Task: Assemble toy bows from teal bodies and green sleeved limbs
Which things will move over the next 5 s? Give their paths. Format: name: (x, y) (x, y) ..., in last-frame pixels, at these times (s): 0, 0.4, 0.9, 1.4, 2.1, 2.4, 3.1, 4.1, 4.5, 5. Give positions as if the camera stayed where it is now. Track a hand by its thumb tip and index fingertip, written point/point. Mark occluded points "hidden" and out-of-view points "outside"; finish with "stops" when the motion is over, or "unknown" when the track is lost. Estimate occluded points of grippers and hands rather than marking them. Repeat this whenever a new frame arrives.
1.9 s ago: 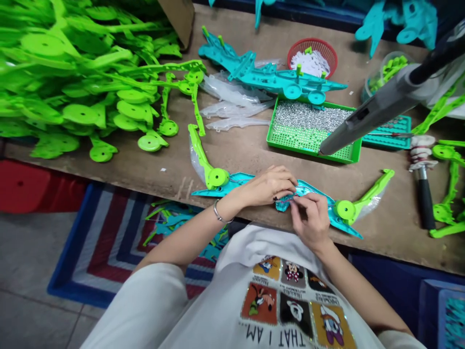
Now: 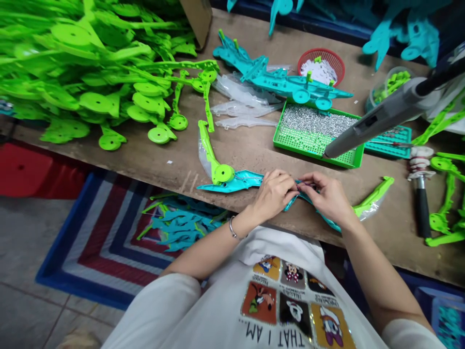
left hand: (299, 192)/(295, 190) (297, 188)/(298, 180) (299, 189)/(296, 192) (299, 191)/(298, 191) (298, 190)/(297, 190) (299, 190)/(297, 194) (300, 190)/(300, 185) (296, 212)/(302, 192) (289, 217)/(302, 190) (288, 217)/(300, 192)
right hand: (302, 186)/(297, 182) (301, 188)/(300, 179) (300, 186)/(301, 184) (303, 189)/(296, 180) (306, 192)/(302, 191) (301, 198)/(298, 192) (311, 195)/(307, 189) (313, 188)/(300, 182) (308, 185)/(298, 180) (304, 186)/(305, 177)

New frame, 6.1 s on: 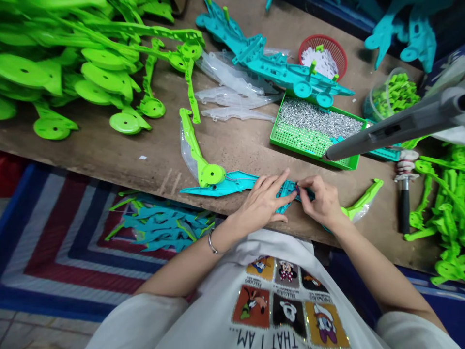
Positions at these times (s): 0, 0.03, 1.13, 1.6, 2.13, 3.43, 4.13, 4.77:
teal bow body shell: (286, 191) (286, 191) (285, 191) (285, 191) (284, 192) (284, 185) (284, 185) (281, 180)
green sleeved bow limb: (363, 201) (363, 201) (363, 201) (363, 201) (363, 201) (368, 191) (368, 190) (376, 192)
right hand: (304, 189)/(302, 187) (304, 190)/(301, 188) (304, 188)/(299, 185) (295, 183)/(298, 184) (295, 189)/(295, 182) (330, 201)/(326, 199) (328, 206)/(323, 203) (299, 182)/(292, 179)

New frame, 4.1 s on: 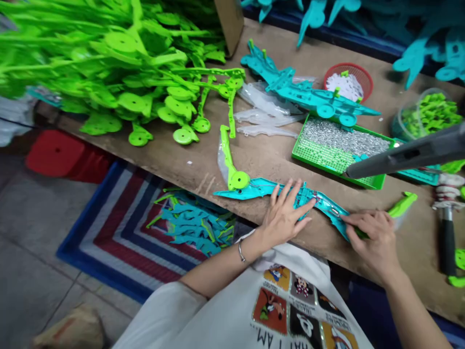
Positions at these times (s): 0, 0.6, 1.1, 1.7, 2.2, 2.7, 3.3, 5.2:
teal bow body shell: (302, 197) (299, 191) (300, 194) (296, 195) (296, 198) (301, 204) (297, 203) (291, 223)
teal bow cover shell: (309, 95) (309, 95) (314, 98) (206, 110) (350, 215) (361, 201) (318, 190) (296, 213)
left hand: (307, 219)/(316, 200) (309, 218)/(314, 202) (311, 219)/(316, 200) (308, 216)/(308, 204) (305, 217)/(312, 202) (305, 221)/(315, 207) (306, 222)/(313, 210) (198, 193)/(195, 182)
right hand: (347, 223)/(341, 220) (316, 196)/(309, 192) (299, 94)/(301, 75) (278, 149)/(264, 129) (386, 247)/(380, 227) (384, 231)/(380, 213) (338, 217)/(333, 191) unknown

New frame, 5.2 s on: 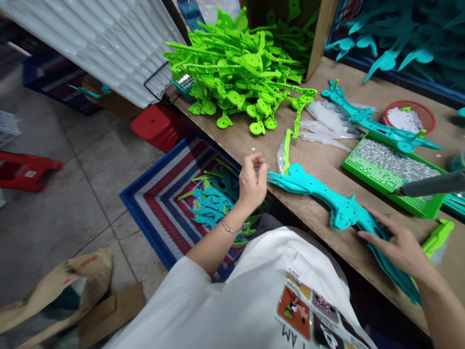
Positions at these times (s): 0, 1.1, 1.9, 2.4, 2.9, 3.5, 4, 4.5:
teal bow body shell: (340, 215) (341, 217) (341, 216) (343, 206) (344, 203) (346, 198) (342, 198) (340, 196)
teal bow cover shell: (343, 210) (344, 214) (343, 213) (345, 202) (347, 199) (348, 195) (344, 195) (341, 193)
green sleeved bow limb: (436, 242) (436, 242) (436, 242) (436, 242) (452, 242) (446, 240) (432, 234) (432, 234)
gray hanging electric screwdriver: (436, 184) (436, 184) (436, 184) (436, 184) (436, 184) (436, 184) (436, 184) outside
left hand: (267, 169)/(266, 160) (348, 212)/(350, 200) (402, 228)/(374, 222) (414, 239)/(376, 231) (437, 254)/(381, 237) (432, 242)/(389, 234) (412, 246)/(395, 249) (409, 240)/(393, 237)

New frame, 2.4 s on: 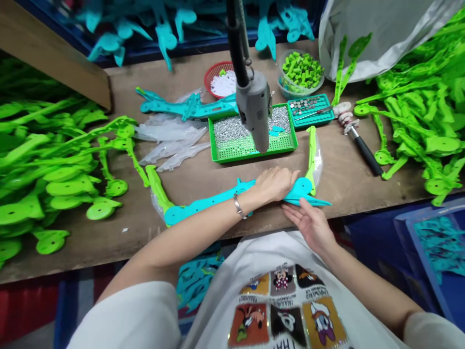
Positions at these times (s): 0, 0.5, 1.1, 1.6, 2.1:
teal bow body shell: (243, 199) (240, 197) (236, 194) stops
teal bow cover shell: (242, 194) (239, 193) (235, 190) stops
green sleeved bow limb: (314, 158) (313, 156) (309, 159) (300, 164) (300, 164)
left hand: (301, 171)/(287, 184) (313, 172)/(291, 186) (304, 169)/(290, 182) (293, 187)/(296, 192) (290, 184)/(291, 183)
right hand: (295, 199)/(288, 198) (311, 193)/(303, 194) (308, 198)/(305, 203) (305, 197)/(312, 206) (248, 142)/(249, 109)

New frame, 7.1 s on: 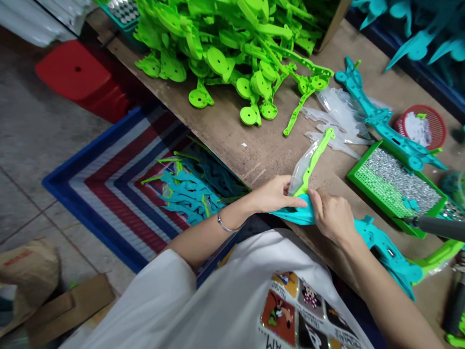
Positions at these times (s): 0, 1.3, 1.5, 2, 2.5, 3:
teal bow body shell: (362, 238) (360, 232) (361, 230) (368, 221) (386, 230) (379, 235)
teal bow cover shell: (364, 234) (363, 228) (363, 226) (371, 218) (390, 226) (381, 232)
green sleeved bow limb: (311, 165) (320, 172) (321, 162) stops
gray hanging electric screwdriver: (440, 228) (440, 228) (440, 228) (440, 228) (440, 228) outside
left hand: (309, 207)/(304, 195) (295, 215)/(305, 186) (292, 209)/(293, 214) (303, 196)/(296, 202) (316, 196)/(305, 198) (309, 199)/(302, 199)
right hand: (309, 193)/(314, 203) (310, 195)/(315, 213) (308, 188)/(313, 205) (329, 178)/(327, 192) (362, 201)/(359, 199) (458, 211)/outside

